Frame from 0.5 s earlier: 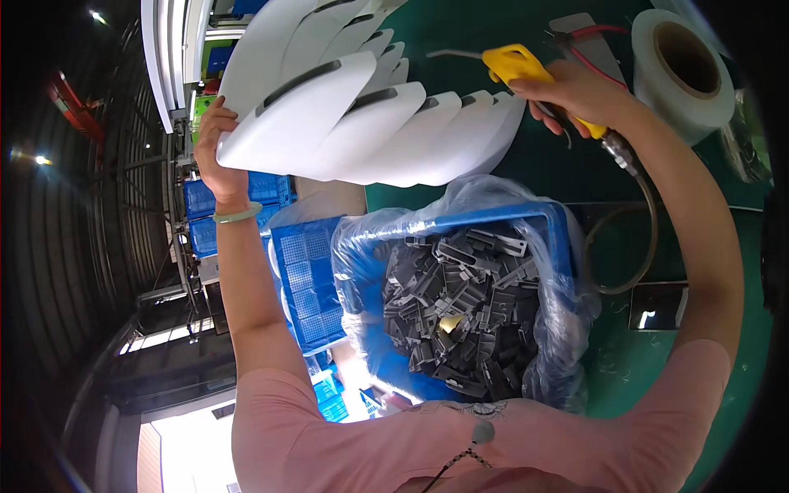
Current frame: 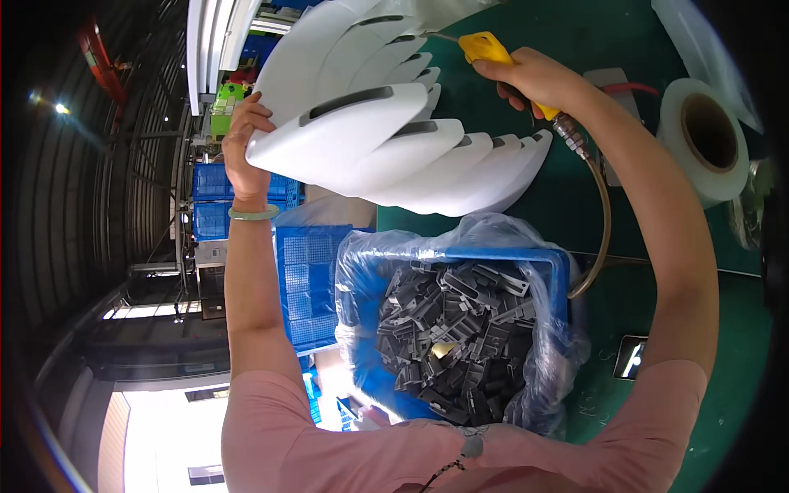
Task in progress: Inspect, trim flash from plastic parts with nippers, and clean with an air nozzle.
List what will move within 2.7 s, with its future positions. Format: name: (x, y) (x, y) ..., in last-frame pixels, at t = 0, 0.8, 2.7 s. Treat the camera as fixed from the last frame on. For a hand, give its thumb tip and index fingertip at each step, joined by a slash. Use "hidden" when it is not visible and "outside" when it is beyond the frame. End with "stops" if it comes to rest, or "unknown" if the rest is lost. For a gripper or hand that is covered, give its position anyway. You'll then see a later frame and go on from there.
yellow air blow gun with hose: (496, 57) (480, 375) (375, 334)
left hand: (245, 126)/(269, 125) (274, 101)/(292, 87) (423, 179)/(443, 159)
right hand: (469, 56)/(508, 87) (550, 344)/(576, 324) (286, 182)/(297, 154)

